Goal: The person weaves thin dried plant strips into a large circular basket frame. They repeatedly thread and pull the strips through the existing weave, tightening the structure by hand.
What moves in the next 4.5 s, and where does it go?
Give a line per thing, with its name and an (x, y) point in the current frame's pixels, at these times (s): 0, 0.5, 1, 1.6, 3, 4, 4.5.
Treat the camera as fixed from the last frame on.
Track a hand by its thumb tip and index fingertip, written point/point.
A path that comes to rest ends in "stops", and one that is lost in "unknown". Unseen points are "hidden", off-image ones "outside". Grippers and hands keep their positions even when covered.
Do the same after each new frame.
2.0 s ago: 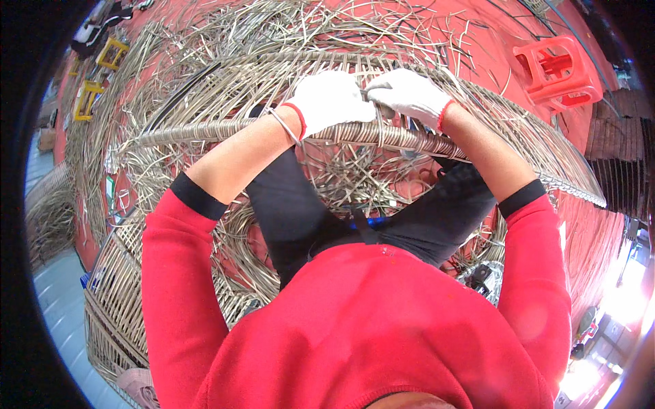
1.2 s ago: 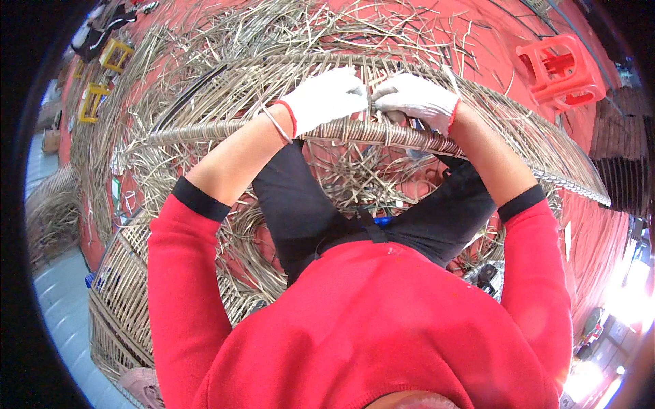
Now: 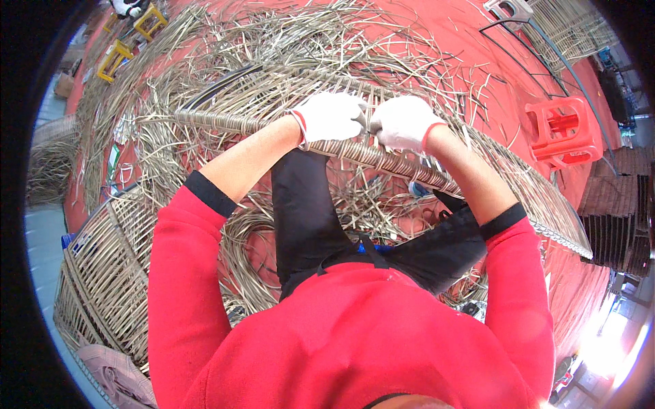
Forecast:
large curved woven basket frame: (387, 138) (388, 136) (388, 135) (380, 134) (377, 126) (381, 123) (384, 124)
thin dried weaving strip: (368, 121) (369, 122) (350, 99) (339, 115) (306, 113) (280, 101) (286, 102)
left hand: (357, 131)/(359, 127) (360, 124)/(364, 128) (347, 92)/(345, 88) (326, 119)/(334, 112) (306, 104)/(311, 101) (267, 100)/(260, 104) (272, 105)/(277, 103)
right hand: (378, 136)/(381, 133) (374, 140)/(370, 142) (351, 105)/(351, 115) (341, 130)/(338, 132) (310, 117)/(313, 127) (294, 106)/(294, 105) (301, 106)/(307, 104)

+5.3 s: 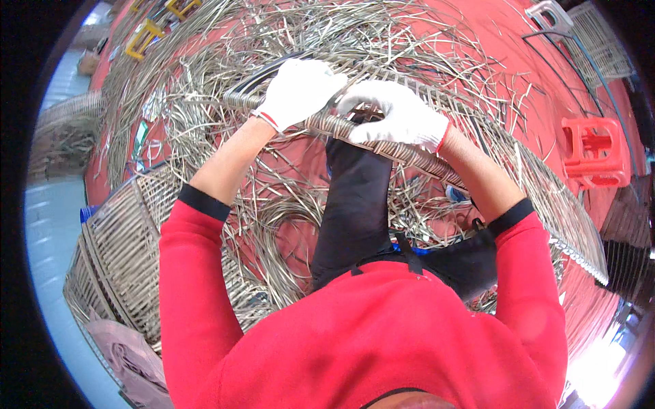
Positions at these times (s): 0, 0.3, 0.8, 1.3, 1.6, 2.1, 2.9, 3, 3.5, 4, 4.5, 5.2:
large curved woven basket frame: (455, 138) (447, 138) (447, 133) (442, 119) (439, 118) (446, 123) (453, 125) (450, 124) (455, 135) (447, 120) stops
thin dried weaving strip: (338, 97) (335, 97) (335, 92) (311, 65) (313, 68) (304, 62) (303, 63) (306, 62) (323, 62) (284, 58) (288, 78) (284, 76)
left hand: (333, 87)/(333, 83) (330, 88)/(323, 84) (342, 81)/(325, 82) (314, 29)/(291, 27) (318, 13)/(306, 3) (317, 111)/(299, 75) (302, 112)/(296, 79) (296, 88)/(298, 73) (299, 84)/(314, 71) (292, 32)/(296, 23) (279, 75)/(284, 74) (284, 65)/(282, 63)
right hand: (348, 138)/(344, 111) (346, 142)/(346, 115) (340, 133)/(340, 109) (319, 85)/(323, 95) (320, 91)/(329, 92) (323, 96)/(324, 96) (318, 91)/(324, 95) (323, 87)/(329, 88) (313, 103)/(302, 102) (277, 86)/(280, 87) (305, 88)/(303, 89) (281, 93)/(282, 90)

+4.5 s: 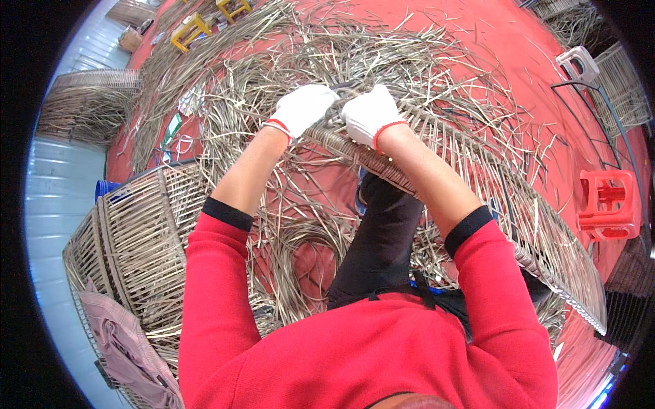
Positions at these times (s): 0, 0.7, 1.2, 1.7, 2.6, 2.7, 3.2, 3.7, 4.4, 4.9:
large curved woven basket frame: (471, 169) (476, 171) (471, 169) (474, 171) (478, 176) (479, 175) (480, 178) (473, 183) (510, 213) (522, 213)
thin dried weaving strip: (338, 107) (336, 106) (317, 79) (314, 103) (306, 106) (304, 106) (259, 99) (219, 118) hidden hidden
left hand: (330, 103)/(334, 102) (338, 95)/(335, 92) (315, 51)/(319, 49) (310, 84)/(314, 82) (307, 96)/(316, 88) (310, 94)/(319, 89) (230, 58)/(222, 59) (132, 125)/(123, 129) (463, 166)/(460, 158) (496, 206)/(487, 193)
right hand: (352, 121)/(350, 121) (331, 122)/(331, 119) (319, 87)/(317, 98) (325, 111)/(323, 111) (316, 113)/(312, 117) (313, 112)/(308, 112) (319, 98)/(317, 102) (460, 170)/(457, 162) (464, 225)/(481, 197) (505, 232)/(516, 217)

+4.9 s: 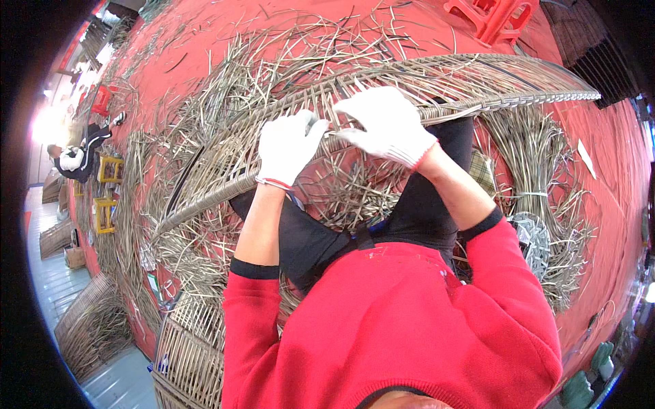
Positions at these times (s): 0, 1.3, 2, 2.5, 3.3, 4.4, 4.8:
large curved woven basket frame: (348, 102) (343, 109) (340, 103) (339, 114) (333, 115) (335, 116) (340, 115)
thin dried weaving strip: (331, 134) (342, 135) (341, 141) (353, 159) (358, 167) (337, 155) (337, 159)
left hand: (324, 124)/(311, 124) (348, 153)/(318, 146) (337, 168)/(325, 159) (361, 194)/(332, 194) (347, 188)/(350, 176) (307, 173)/(334, 160) (312, 179)/(310, 170)
right hand: (339, 135)/(342, 113) (369, 148)/(355, 120) (362, 155)/(357, 126) (369, 158)/(367, 125) (368, 150)/(364, 125) (371, 149)/(364, 134) (375, 156)/(370, 141)

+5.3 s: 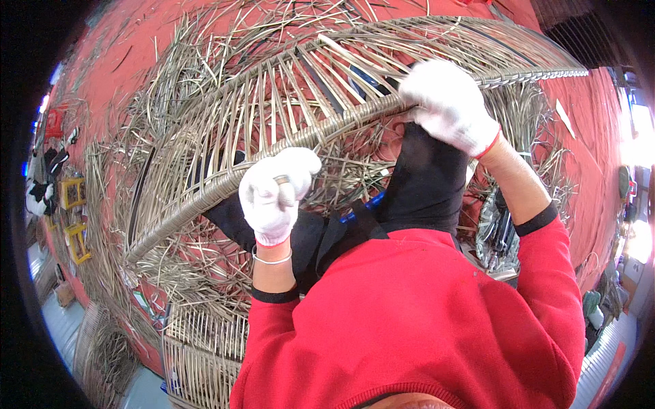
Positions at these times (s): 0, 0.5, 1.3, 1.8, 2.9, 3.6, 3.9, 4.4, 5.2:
large curved woven basket frame: (322, 87) (320, 87) (320, 91) (319, 89) (257, 124) (253, 124) (246, 129) (247, 130) (239, 135)
thin dried weaving strip: (316, 149) (313, 151) (316, 152) (312, 157) (297, 181) (301, 172) (302, 171) (282, 163) (178, 212)
left hand: (262, 182)/(279, 202) (252, 178)/(266, 173) (254, 195)/(285, 201) (273, 201)/(303, 185) (179, 185)/(170, 169) (191, 181)/(182, 180) (173, 188)/(160, 189) (196, 191)/(184, 193) (173, 225)/(169, 215)
right hand: (409, 112)/(408, 95) (436, 105)/(438, 80) (437, 110)/(437, 102) (393, 123)/(391, 115) (324, 160)/(308, 136) (321, 166)/(290, 145) (324, 201)/(286, 153) (324, 167)/(301, 153) (169, 205)/(181, 194)

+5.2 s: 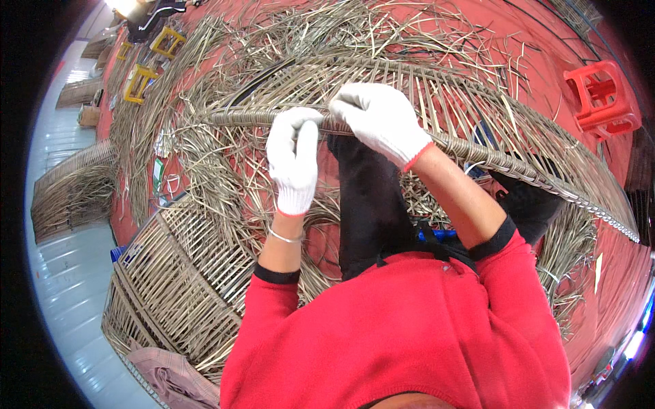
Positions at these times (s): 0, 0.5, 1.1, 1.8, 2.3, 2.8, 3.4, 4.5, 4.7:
large curved woven basket frame: (435, 110) (433, 117) (437, 112) (433, 109) (430, 106) (434, 110) (449, 113) (460, 120) (457, 116)
thin dried weaving strip: (327, 118) (336, 103) (407, 132) (345, 125) (365, 132) (361, 143) (358, 142) (342, 140) (338, 140)
left hand: (311, 124)/(315, 113) (343, 116)/(340, 113) (329, 78)/(323, 111) (336, 120)/(324, 111) (323, 107)/(318, 144) (308, 116)/(299, 154) (299, 112)/(290, 150) (289, 115)/(285, 150) (287, 115)/(282, 147)
right hand: (331, 105)/(339, 108) (313, 90)/(329, 89) (473, 124)/(465, 120) (417, 153)/(426, 134) (407, 153)/(420, 137) (412, 158)/(422, 149) (386, 152)/(384, 143) (441, 159)/(439, 151) (437, 157)/(436, 147)

